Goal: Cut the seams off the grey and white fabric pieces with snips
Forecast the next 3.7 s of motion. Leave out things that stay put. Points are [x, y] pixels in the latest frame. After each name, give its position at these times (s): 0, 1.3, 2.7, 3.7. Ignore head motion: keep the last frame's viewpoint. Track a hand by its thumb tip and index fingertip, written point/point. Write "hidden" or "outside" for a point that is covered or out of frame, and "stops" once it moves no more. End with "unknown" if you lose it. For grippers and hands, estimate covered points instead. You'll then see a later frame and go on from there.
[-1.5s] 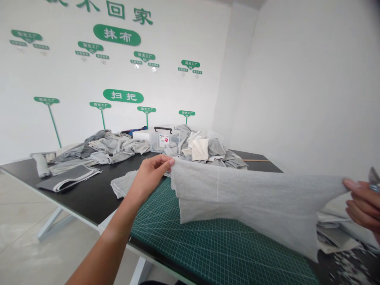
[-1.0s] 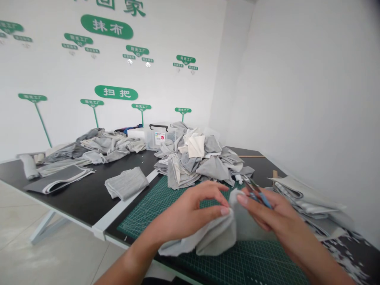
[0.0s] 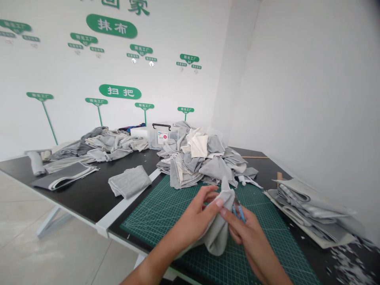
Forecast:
light grey fabric piece: [217, 226] [90, 140] [105, 168] [105, 168]
grey hemmed fabric piece: [130, 182] [130, 182] [135, 179] [168, 179]
blue thread snips: [239, 210] [241, 217] [238, 220] [239, 220]
left hand: [223, 204]/[224, 194] [108, 151]/[97, 150] [124, 181]/[120, 180] [162, 158]/[163, 159]
right hand: [222, 208]/[222, 211] [235, 217]/[232, 231] [233, 218]/[234, 235] [234, 217]/[231, 230]

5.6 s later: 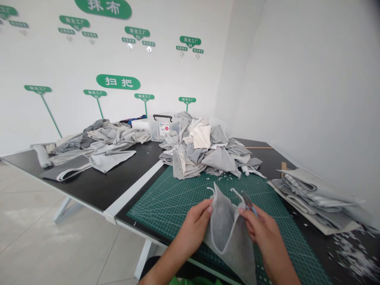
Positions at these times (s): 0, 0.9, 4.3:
grey hemmed fabric piece: [230, 234] [222, 225] [224, 241]
blue thread snips: hidden [276, 219] [285, 224]
left hand: [213, 205]/[223, 200] [189, 199]/[193, 197] [186, 198]/[185, 196]

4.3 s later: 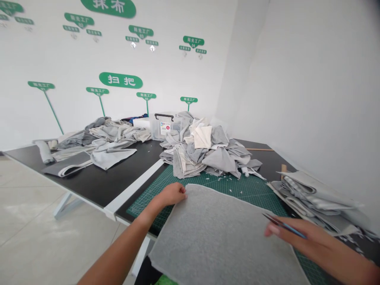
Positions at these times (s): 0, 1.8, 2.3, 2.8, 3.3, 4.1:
grey hemmed fabric piece: [223, 241] [225, 233] stops
blue thread snips: [284, 226] hidden [210, 175] [211, 177] [214, 178] [214, 180]
left hand: [186, 197]/[185, 195] [207, 179]/[207, 178] stops

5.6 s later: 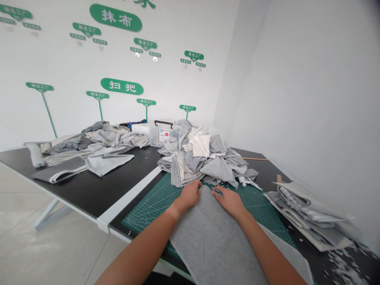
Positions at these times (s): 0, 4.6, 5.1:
blue thread snips: [217, 191] [223, 203] [223, 203]

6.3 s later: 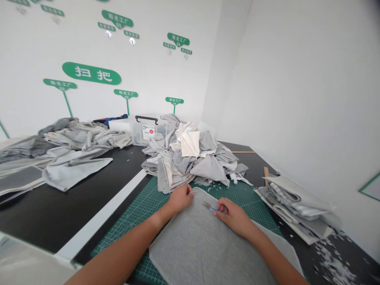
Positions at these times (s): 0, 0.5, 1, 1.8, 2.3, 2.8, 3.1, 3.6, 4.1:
grey hemmed fabric piece: [211, 247] [212, 243] [208, 237] [213, 247] [214, 246] [210, 246] [212, 249] [213, 250] [213, 252]
blue thread snips: [215, 209] [215, 209] [211, 184] [208, 187] [207, 187] [208, 190] [207, 189] [209, 192] [208, 192]
left hand: [193, 194]/[192, 193] [196, 191]/[198, 191] [201, 187]/[202, 188] [201, 185]/[201, 190] [201, 187]/[201, 192] stops
right hand: [216, 213]/[219, 210] [217, 215]/[220, 213] [211, 186]/[208, 187] [208, 188]/[207, 192] [208, 190]/[207, 194] [207, 192]/[207, 194] [207, 192]/[206, 193] [206, 192]/[206, 196] [206, 193]/[206, 197]

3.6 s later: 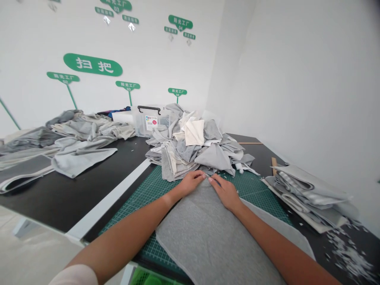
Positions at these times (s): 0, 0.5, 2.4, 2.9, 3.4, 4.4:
grey hemmed fabric piece: [218, 236] [217, 237] [240, 210] [258, 120] [215, 209] [203, 234]
blue thread snips: [214, 180] [213, 180] [262, 152] [262, 166] [261, 178] [214, 178]
right hand: [211, 179]/[211, 183] [211, 180]/[211, 184] [250, 150]/[253, 160] unknown

